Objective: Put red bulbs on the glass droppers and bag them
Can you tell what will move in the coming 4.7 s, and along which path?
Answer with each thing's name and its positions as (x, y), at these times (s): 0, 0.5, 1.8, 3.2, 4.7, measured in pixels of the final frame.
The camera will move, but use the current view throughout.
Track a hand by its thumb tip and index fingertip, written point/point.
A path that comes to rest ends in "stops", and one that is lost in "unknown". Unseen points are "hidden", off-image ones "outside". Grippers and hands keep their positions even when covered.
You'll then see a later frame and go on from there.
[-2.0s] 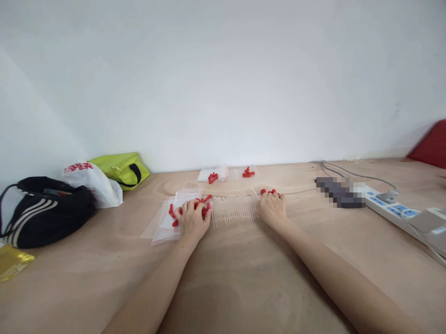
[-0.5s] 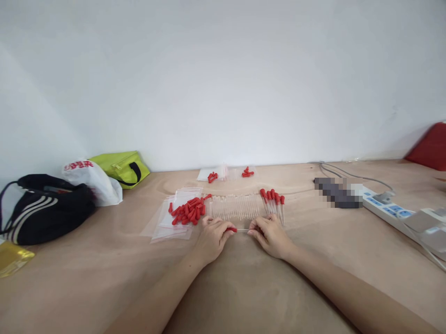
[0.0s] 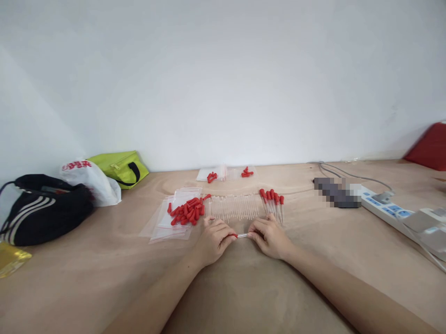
red rubber bulb: (233, 236) (229, 236) (257, 193) stops
glass dropper tube: (245, 236) (241, 235) hidden (262, 205) (262, 205)
red rubber bulb: hidden hidden hidden (219, 217) (228, 231)
glass dropper tube: hidden hidden hidden (253, 214) (242, 231)
left hand: (235, 235)/(236, 240) (235, 237)/(233, 239) (216, 215)/(212, 211) (217, 219)/(222, 217) (232, 231)/(232, 235)
right hand: (249, 232)/(252, 237) (245, 233)/(246, 240) (260, 201)/(260, 204) (259, 222)/(253, 217) (253, 232)/(246, 234)

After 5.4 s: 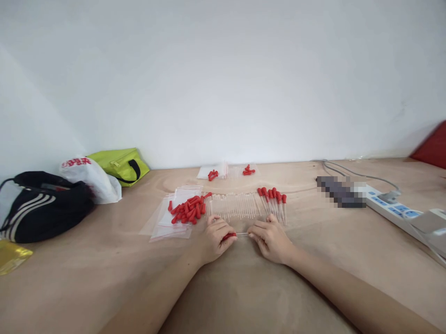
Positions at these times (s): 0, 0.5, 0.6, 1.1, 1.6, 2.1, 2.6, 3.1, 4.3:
red rubber bulb: (230, 236) (231, 234) (230, 232) (271, 192) (268, 190) hidden hidden hidden hidden
glass dropper tube: (245, 234) (243, 232) (241, 232) (274, 205) hidden hidden hidden hidden hidden
red rubber bulb: hidden hidden hidden hidden hidden (202, 212) (225, 221) (231, 229) (233, 233)
glass dropper tube: hidden hidden hidden hidden hidden hidden (254, 219) (248, 225) (244, 232)
left hand: (236, 236)/(235, 239) (236, 234)/(235, 237) (236, 233)/(235, 235) (231, 228)/(234, 227) (215, 216)/(214, 212) (205, 212)/(202, 211) (221, 223)/(222, 223) (232, 229)/(234, 230) (235, 231)/(236, 237)
right hand: (253, 232)/(250, 238) (248, 232)/(248, 238) (248, 233)/(249, 237) (277, 198)/(277, 197) (264, 200)/(265, 202) (262, 201)/(261, 203) (262, 220)/(259, 221) (255, 227)/(249, 228) (254, 230)/(243, 230)

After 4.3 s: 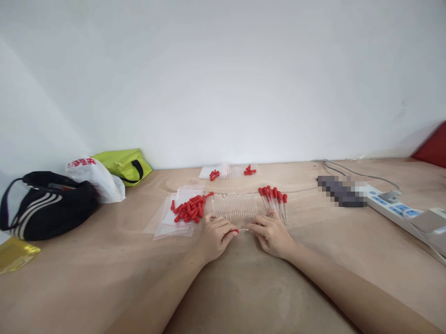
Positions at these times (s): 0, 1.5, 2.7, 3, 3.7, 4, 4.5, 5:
red rubber bulb: (235, 231) (258, 191) stops
glass dropper tube: (245, 230) hidden (262, 203) stops
glass dropper tube: hidden hidden (254, 212) (247, 224) (244, 230) (246, 233) (244, 237) (243, 232)
left hand: (237, 230)/(237, 235) (231, 232)/(228, 236) (229, 223)/(228, 227) (235, 234)/(237, 230) (235, 231)/(236, 232) (236, 234)/(238, 239) (239, 238)/(238, 240) (235, 232)/(238, 233)
right hand: (255, 229)/(244, 229) (263, 199)/(262, 200) (259, 213)/(260, 217) (257, 228)/(250, 224) (255, 231)/(246, 232) (255, 230)/(246, 233) (250, 235)/(248, 241) (248, 232)/(247, 234)

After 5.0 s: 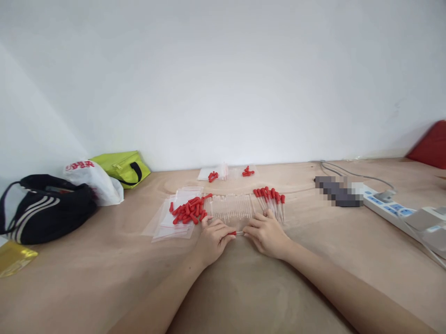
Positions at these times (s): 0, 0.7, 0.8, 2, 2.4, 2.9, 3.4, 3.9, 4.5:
red rubber bulb: (232, 234) (231, 235) (231, 234) (259, 191) hidden hidden hidden hidden hidden
red rubber bulb: hidden hidden hidden (204, 218) (201, 220) (235, 232) (234, 233) (232, 237) (230, 232)
glass dropper tube: hidden hidden hidden hidden hidden (249, 228) (244, 232) stops
left hand: (234, 233)/(237, 234) (233, 235)/(232, 247) (234, 239)/(236, 236) (208, 219)/(203, 218) (203, 217)/(202, 221) (232, 233)/(239, 228) (235, 233)/(237, 236) (237, 235)/(236, 240) (234, 232)/(234, 234)
right hand: (246, 233)/(246, 235) (252, 233)/(247, 233) (254, 231)/(248, 231) (256, 201)/(257, 205) (256, 199)/(258, 201) (258, 232)/(248, 228) (254, 233)/(242, 232) (252, 234)/(242, 236) (247, 233)/(242, 232)

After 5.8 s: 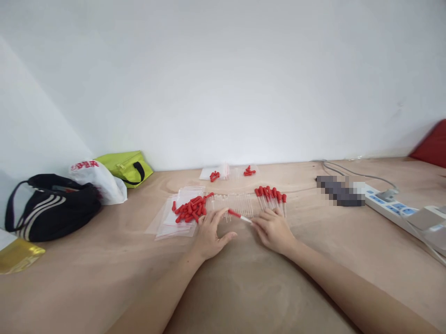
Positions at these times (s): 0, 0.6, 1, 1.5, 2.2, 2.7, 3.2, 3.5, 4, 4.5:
red rubber bulb: (234, 213) (254, 193) stops
glass dropper tube: (247, 221) hidden hidden hidden (257, 206) stops
red rubber bulb: hidden hidden hidden (199, 217) (234, 228) (234, 229) (235, 233) (234, 239) (233, 233) (257, 192)
glass dropper tube: hidden hidden hidden hidden (249, 223) (244, 229) (245, 232) (245, 237) (242, 232) (261, 203)
left hand: (232, 231)/(229, 213) (230, 230)/(230, 227) (227, 226)/(228, 224) (209, 213)/(201, 216) (235, 230)/(238, 225) (234, 229)/(237, 233) (236, 233)/(237, 238) (239, 239)/(238, 242) (236, 233)/(236, 238) (230, 228)/(228, 209)
right hand: (255, 223)/(252, 223) (258, 204)/(257, 203) (254, 201)/(254, 204) (251, 203)/(254, 207) (257, 228)/(249, 224) (256, 229)/(244, 229) (254, 232)/(247, 233) (252, 235)/(248, 240) (247, 233)/(244, 236) (264, 203)/(263, 201)

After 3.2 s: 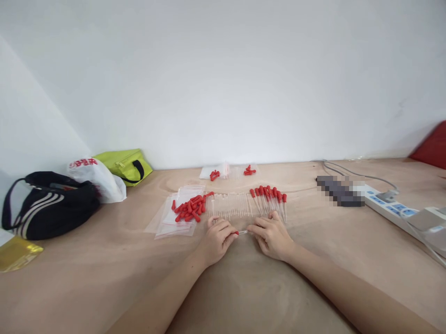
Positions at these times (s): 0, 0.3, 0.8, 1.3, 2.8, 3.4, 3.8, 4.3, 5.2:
red rubber bulb: (235, 233) (234, 238) (233, 232) (257, 191) stops
glass dropper tube: (245, 232) (245, 236) (242, 232) (262, 203) hidden hidden hidden hidden hidden
red rubber bulb: hidden hidden hidden hidden hidden hidden (241, 239) (235, 232) (235, 240)
glass dropper tube: hidden hidden hidden hidden hidden (257, 218) (254, 221) (249, 228) (245, 238)
left hand: (236, 232)/(237, 238) (239, 239)/(237, 242) (236, 232)/(236, 237) (230, 227)/(228, 208) (190, 202)/(189, 205) (226, 219)/(224, 223) (247, 247)/(247, 237) (241, 234)/(237, 235) (239, 240)/(237, 244)
right hand: (254, 232)/(247, 232) (252, 234)/(248, 240) (247, 233)/(244, 236) (264, 203)/(263, 200) (251, 203)/(254, 205) (265, 225)/(261, 226) (262, 225)/(256, 225) (258, 230)/(252, 232) (255, 235)/(249, 239)

